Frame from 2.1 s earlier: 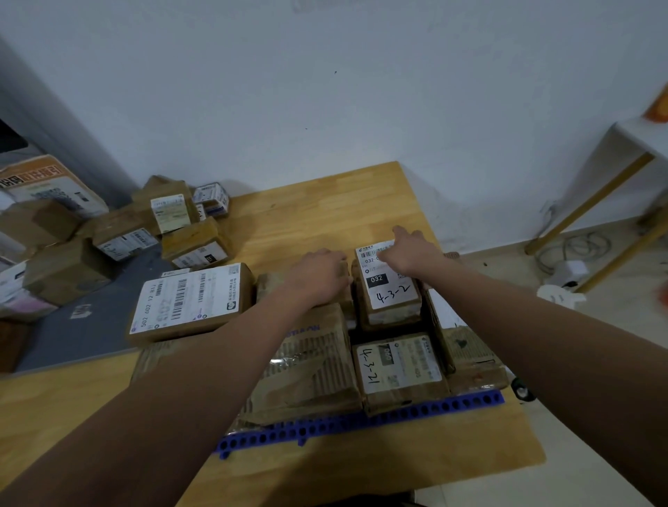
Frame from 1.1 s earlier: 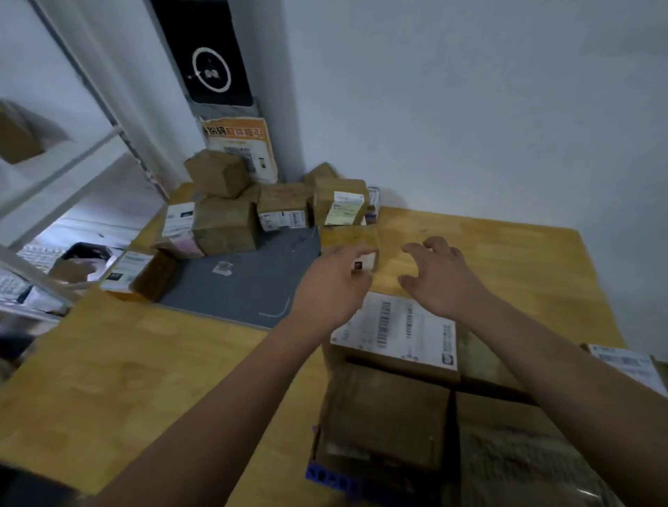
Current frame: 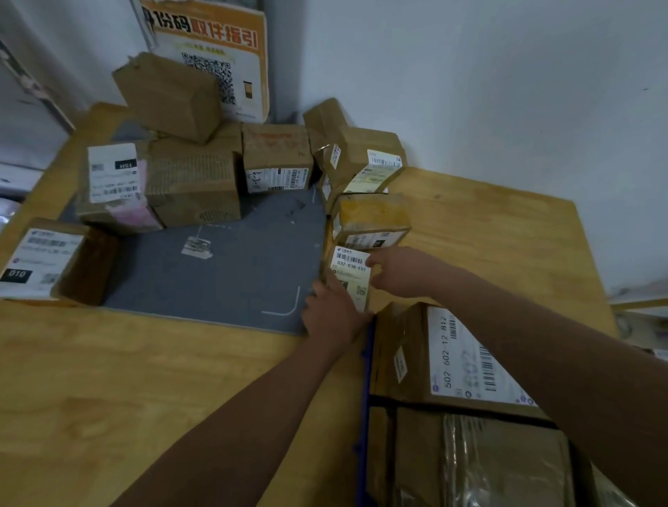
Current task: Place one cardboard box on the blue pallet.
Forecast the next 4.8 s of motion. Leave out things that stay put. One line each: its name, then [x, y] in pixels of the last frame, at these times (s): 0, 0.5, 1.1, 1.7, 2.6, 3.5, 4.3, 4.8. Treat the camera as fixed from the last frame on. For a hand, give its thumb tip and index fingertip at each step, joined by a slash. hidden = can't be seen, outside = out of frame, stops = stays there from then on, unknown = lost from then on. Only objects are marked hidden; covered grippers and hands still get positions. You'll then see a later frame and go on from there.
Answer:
small cardboard box with pale yellow 032 label: [350, 277] [344, 239] [559, 253] outside outside outside outside hidden
left hand: [378, 308]/[325, 268] [358, 289]/[316, 230] [553, 331]/[560, 220] outside outside outside outside [554, 430]/[530, 365]
right hand: [369, 275]/[365, 256] [380, 266]/[373, 223] [546, 303]/[595, 201] outside outside outside outside [638, 456]/[622, 388]

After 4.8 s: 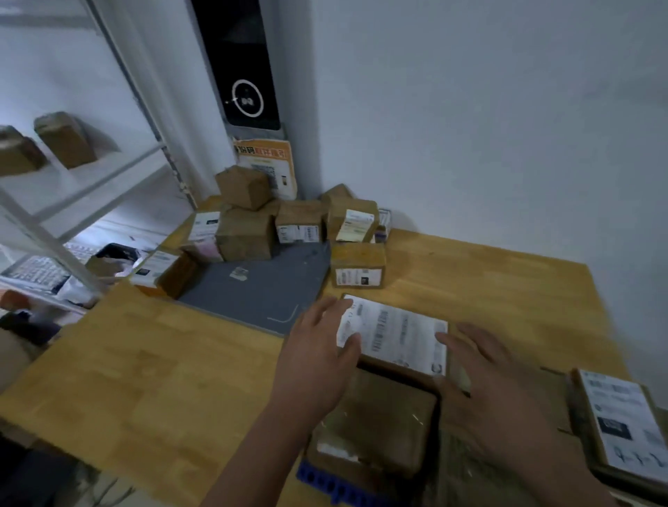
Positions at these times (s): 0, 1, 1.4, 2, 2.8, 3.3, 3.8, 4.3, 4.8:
cardboard box printed loveixcc: [353, 220] [353, 220] [353, 220] [353, 220] [357, 217] [348, 218] [287, 240] [231, 252] [220, 268]
flat taped cardboard box with side label: hidden [334, 244] [334, 244] [334, 244] [346, 249] [354, 252] [301, 279] [250, 293] hidden
left hand: [354, 329]/[350, 294] [243, 289]/[235, 266] [230, 271]/[230, 254] [288, 242]/[291, 232] [339, 206]/[335, 214] [327, 213]/[325, 210] [262, 239]/[266, 235] [204, 247]/[214, 251] [199, 268]/[205, 263]
right hand: [433, 374]/[434, 330] [268, 281]/[282, 253] [245, 262]/[263, 242] [319, 220]/[336, 210] [382, 212]/[376, 226] [372, 215]/[363, 229] [311, 232]/[308, 247] [247, 242]/[248, 266] [236, 271]/[233, 276]

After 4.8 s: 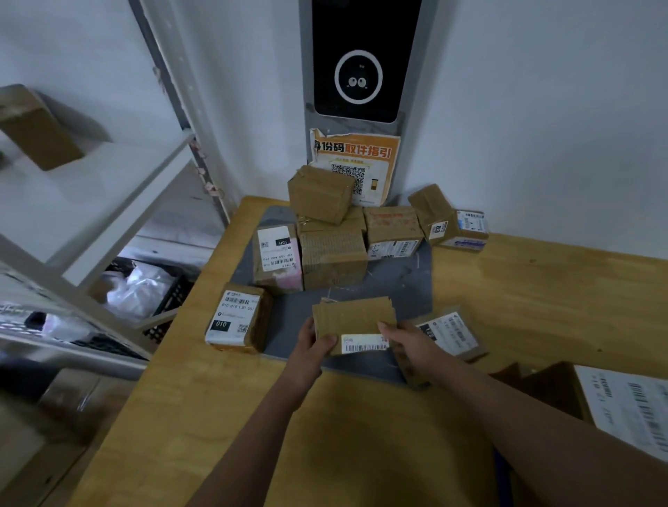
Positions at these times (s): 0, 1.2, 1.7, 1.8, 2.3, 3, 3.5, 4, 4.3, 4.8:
cardboard box printed loveixcc: [355, 324] [375, 361] [372, 352] [372, 348] [412, 344] [659, 398] [655, 397] stops
left hand: [338, 331]/[322, 314] [376, 416]/[343, 335] [366, 375]/[342, 333] [367, 370]/[342, 329] [408, 375]/[377, 322] outside/[659, 382] outside/[653, 369] outside/[628, 375] [559, 393]/[514, 343] [359, 366]/[337, 334]
right hand: [380, 326]/[380, 336] [399, 340]/[394, 341] [403, 317]/[395, 339] [403, 312]/[399, 339] [460, 318]/[449, 331] outside outside outside [666, 414]/outside [408, 363]/[422, 319]

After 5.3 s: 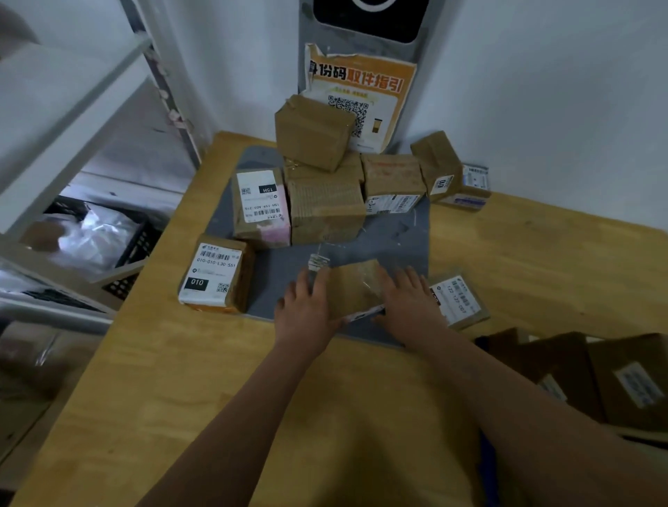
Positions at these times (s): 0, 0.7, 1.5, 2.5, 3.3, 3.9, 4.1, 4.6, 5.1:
flat taped cardboard box with side label: [353, 291] [346, 285] [489, 393] [665, 465] outside outside stops
yellow-taped cardboard box with 122 label: [454, 301] [454, 301] [454, 301] [454, 301] [454, 301] [454, 301] [454, 301] [440, 307] [435, 309]
left hand: [348, 317]/[321, 266] [347, 318]/[323, 262] outside/[506, 390] outside outside outside/[603, 451] [518, 455]/[463, 373] [407, 326]/[386, 286] [438, 327]/[400, 279]
right hand: [371, 314]/[381, 260] [360, 306]/[372, 256] [595, 488]/[618, 395] outside outside outside outside/[587, 431] [435, 315]/[462, 290] [438, 301]/[468, 288]

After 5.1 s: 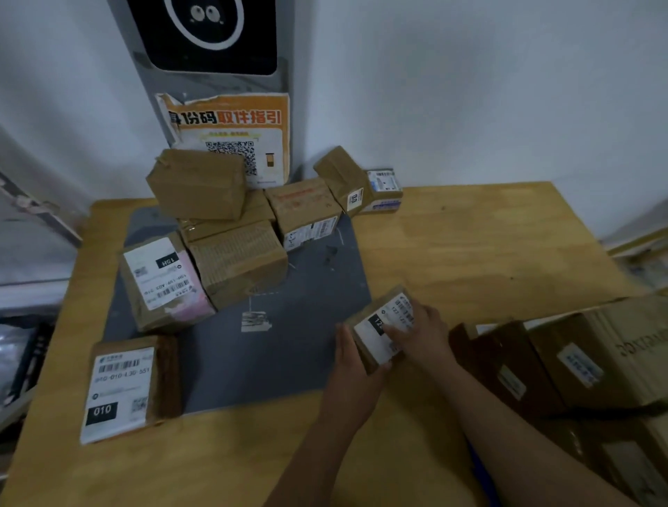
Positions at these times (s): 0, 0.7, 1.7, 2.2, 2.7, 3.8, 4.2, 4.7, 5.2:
yellow-taped cardboard box with 122 label: [385, 329] [537, 227] outside outside outside outside outside stops
left hand: [392, 356]/[341, 315] [555, 318]/[513, 201] outside outside outside outside outside outside outside
right hand: [385, 324]/[409, 298] [580, 245]/[607, 172] outside outside outside outside outside outside outside

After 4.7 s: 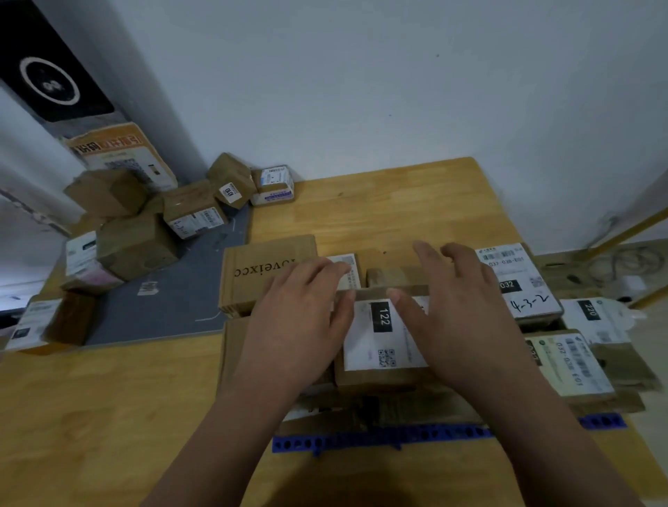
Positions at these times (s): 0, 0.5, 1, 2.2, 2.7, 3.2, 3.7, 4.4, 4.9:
orange-taped cardboard box with 010 label: [50, 323] [50, 323] [50, 323] [92, 299] [153, 192] [307, 135] [433, 221] [400, 253] [393, 259]
left hand: [350, 290]/[343, 270] [172, 271]/[180, 246] [44, 309]/[49, 279] [92, 336]/[75, 307] [145, 231]/[129, 178] [307, 168]/[295, 79] [434, 247]/[443, 156] [409, 274]/[422, 209] [400, 278]/[410, 215]
right hand: [391, 285]/[417, 232] [184, 291]/[192, 242] [28, 301]/[40, 260] [68, 320]/[66, 276] [151, 224]/[141, 175] [299, 158]/[284, 78] [447, 243]/[429, 183] [417, 278]/[406, 219] [406, 278]/[392, 227]

